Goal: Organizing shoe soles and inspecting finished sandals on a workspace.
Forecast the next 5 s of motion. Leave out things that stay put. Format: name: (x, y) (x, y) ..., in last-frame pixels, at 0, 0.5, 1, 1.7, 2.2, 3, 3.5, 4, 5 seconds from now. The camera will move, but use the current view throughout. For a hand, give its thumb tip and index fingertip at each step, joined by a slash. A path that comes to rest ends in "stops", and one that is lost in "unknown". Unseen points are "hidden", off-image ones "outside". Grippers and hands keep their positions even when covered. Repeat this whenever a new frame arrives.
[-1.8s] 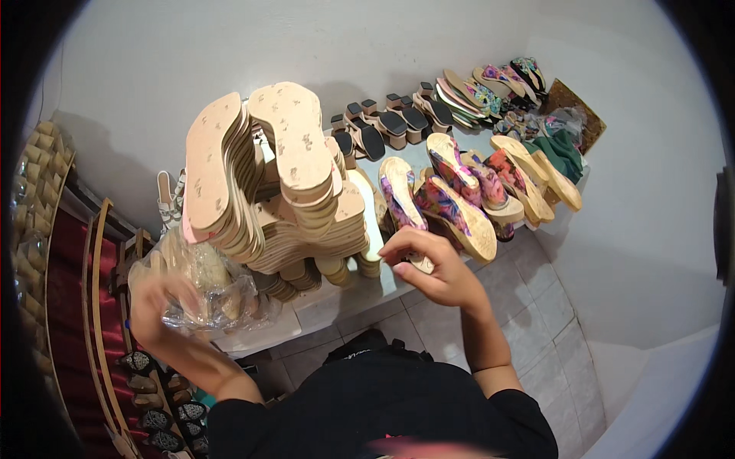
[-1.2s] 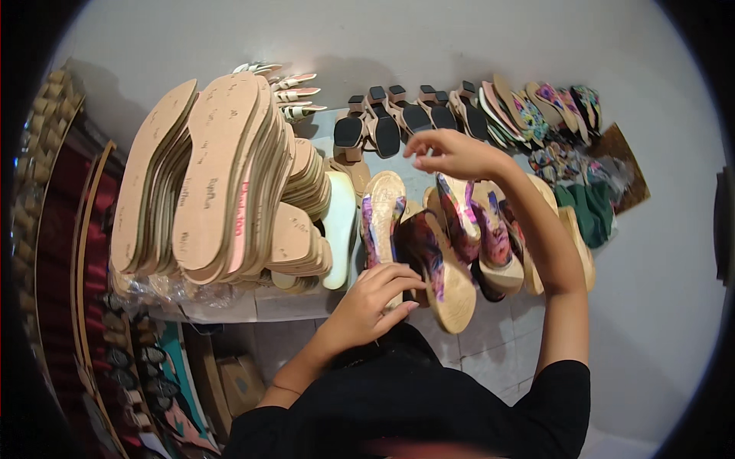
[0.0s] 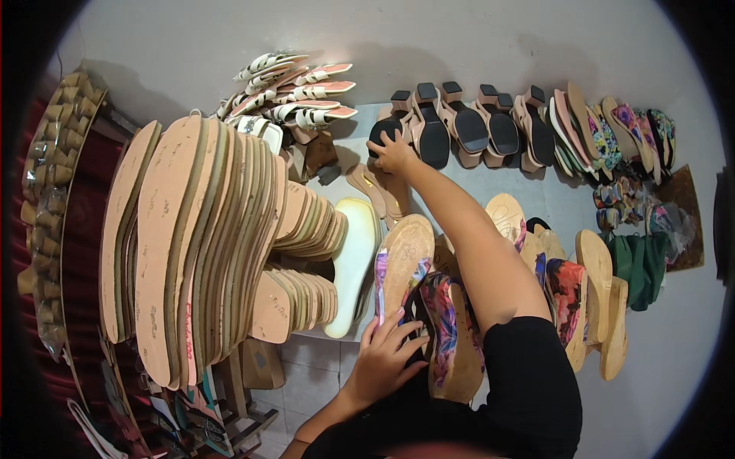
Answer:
small dark gray block: (328, 173) (328, 173) hidden hidden hidden (678, 325) (669, 282) (645, 217) (573, 211)
left hand: (422, 364)/(426, 340) (418, 361)/(422, 343) (417, 361)/(421, 346) (411, 359)/(414, 343) (416, 362)/(421, 345) (514, 409)/(527, 403) (608, 372)/(622, 361) (663, 312)/(669, 299) (645, 322)/(640, 310)
right hand: (384, 168)/(378, 165) (351, 171)/(342, 161) (360, 182)/(339, 172) (338, 190)/(329, 179) (361, 162)/(356, 153) (691, 314)/(689, 301) (670, 279)/(669, 272) (652, 215)/(645, 209) (572, 215)/(572, 187)

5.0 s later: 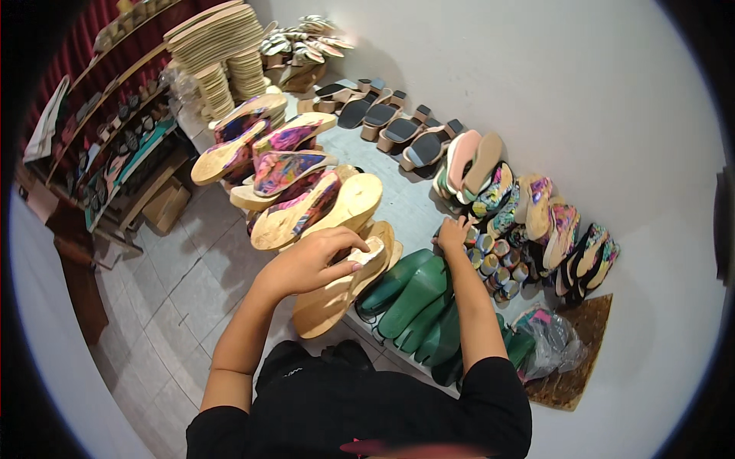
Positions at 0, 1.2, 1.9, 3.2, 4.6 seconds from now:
left hand: (360, 266)/(364, 251) (145, 151)/(152, 145) (161, 86)/(165, 83) (231, 26)/(236, 28) (253, 46)/(262, 43)
right hand: (432, 242)/(449, 221) (185, 64)/(169, 16) (136, 105)/(140, 88) (220, 35)/(231, 30) (265, 44)/(270, 53)

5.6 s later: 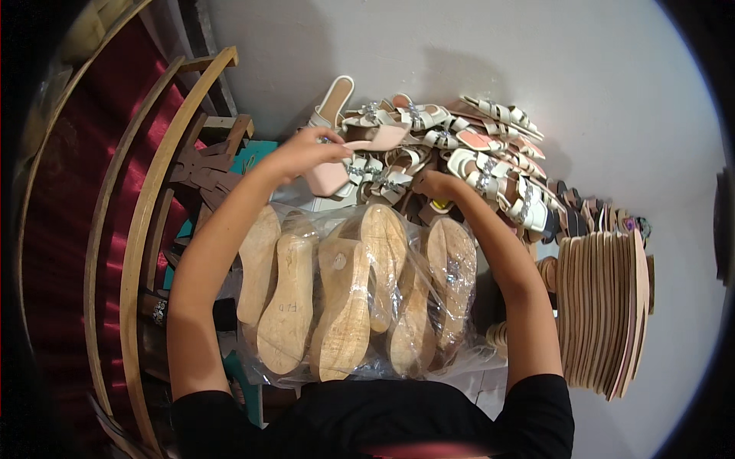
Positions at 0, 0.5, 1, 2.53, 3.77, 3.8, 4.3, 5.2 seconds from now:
pink block-heel sandal: (354, 155) (375, 143) (345, 153) (462, 423) (640, 358) (642, 356) (644, 333) (665, 303)
pink block-heel sandal: hidden hidden (396, 173) (476, 436) (631, 376) (633, 374) (643, 341) (667, 309)
left hand: (349, 156)/(340, 146) (347, 152)/(351, 151) (339, 156)/(345, 159) outside/(455, 417) (625, 397)/(628, 361) (627, 395)/(629, 359) (638, 368)/(637, 343) (659, 325)/(653, 309)
right hand: (412, 189)/(415, 191) (418, 181)/(426, 171) (403, 154)/(417, 158) (495, 439)/(498, 451) (650, 354)/(657, 346) (650, 351)/(657, 342) (658, 313)/(664, 301) (666, 321)/(660, 311)

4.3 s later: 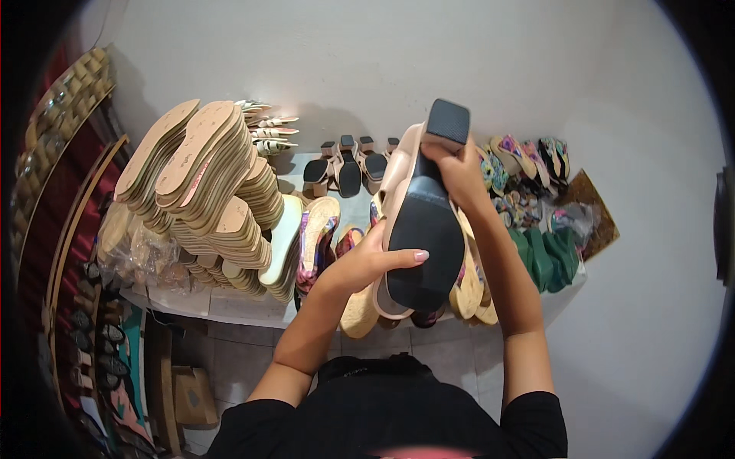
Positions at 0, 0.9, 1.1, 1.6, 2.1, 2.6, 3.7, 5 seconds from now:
pink block-heel sandal: (395, 189) (408, 120) (435, 116) (431, 172) (412, 174) (406, 172) hidden hidden
pink block-heel sandal: (428, 209) (445, 128) (464, 115) (440, 149) (414, 152) (408, 152) hidden hidden
left hand: (425, 256)/(424, 222) (440, 160)/(430, 154) (405, 170)/(399, 162) (416, 224)/(414, 208) (419, 248)/(417, 227) (419, 247)/(412, 227) (260, 295)/(278, 261) (206, 154)/(214, 140)
right hand: (427, 147)/(433, 127) (465, 146)/(448, 148) (479, 121)/(470, 128) (433, 149)/(444, 153) (419, 151)/(425, 158) (414, 152)/(427, 151) (351, 172)/(365, 172) (154, 211)/(164, 201)

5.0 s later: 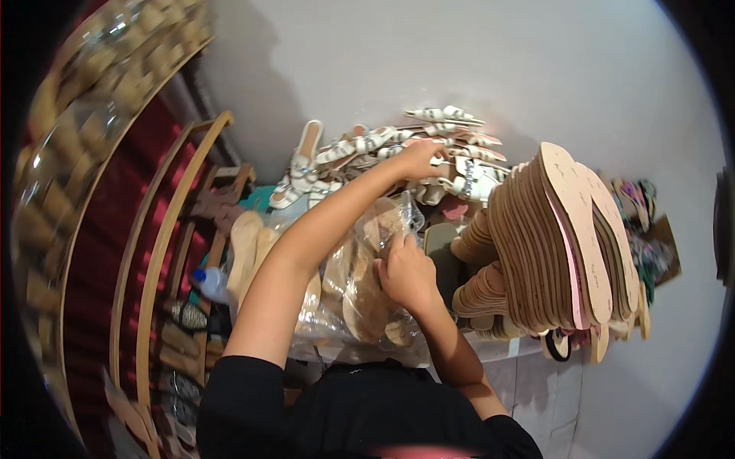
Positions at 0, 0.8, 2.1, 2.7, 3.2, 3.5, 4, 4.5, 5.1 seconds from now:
pink block-heel sandal: hidden hidden (435, 193) (406, 173) (408, 173) (371, 173) (316, 124) (334, 133) (305, 143)
pink block-heel sandal: hidden hidden hidden hidden hidden hidden (454, 178) (453, 151) (372, 139)
left hand: (442, 179)/(446, 160) (388, 147)/(396, 129) (390, 187)/(415, 169) (408, 186)/(412, 149) (392, 174)/(383, 145) (356, 163)/(352, 138) (296, 107)/(293, 94) (328, 138)/(324, 107) (305, 149)/(304, 118)
right hand: (382, 261)/(400, 246) (432, 173)/(453, 172) (422, 172)/(432, 185) (416, 147)/(424, 166) (482, 187)/(489, 202) (487, 180)/(499, 197) (468, 163)/(495, 186) (440, 144)/(474, 131) (364, 135)/(371, 111)

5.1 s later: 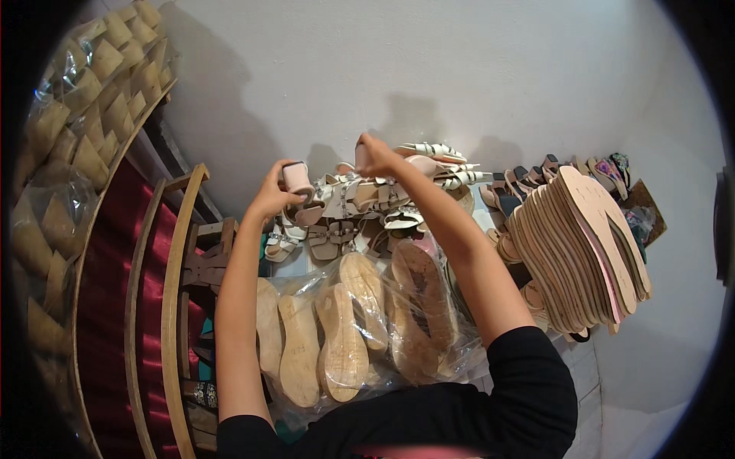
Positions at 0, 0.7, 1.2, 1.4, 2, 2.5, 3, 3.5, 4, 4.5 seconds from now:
pink block-heel sandal: (301, 192) (306, 188) (335, 205) (326, 190) (332, 230) (531, 421) (644, 383) (651, 310) (641, 282) (640, 265)
pink block-heel sandal: (367, 174) (396, 125) (403, 137) (415, 141) (426, 213) (640, 425) hidden (696, 313) (657, 272) (635, 237)
left hand: (303, 198)/(295, 164) (304, 199)/(294, 162) (326, 219)/(310, 190) (283, 205)/(291, 198) (294, 270)/(313, 250) outside/(522, 409) (611, 431)/(622, 382) (634, 353)/(636, 315) (639, 312)/(638, 284) (642, 284)/(636, 256)
right hand: (359, 171)/(361, 144) (375, 121)/(394, 85) (406, 129)/(427, 88) (413, 174)/(437, 91) (409, 310)/(395, 291) (588, 451)/outside unknown

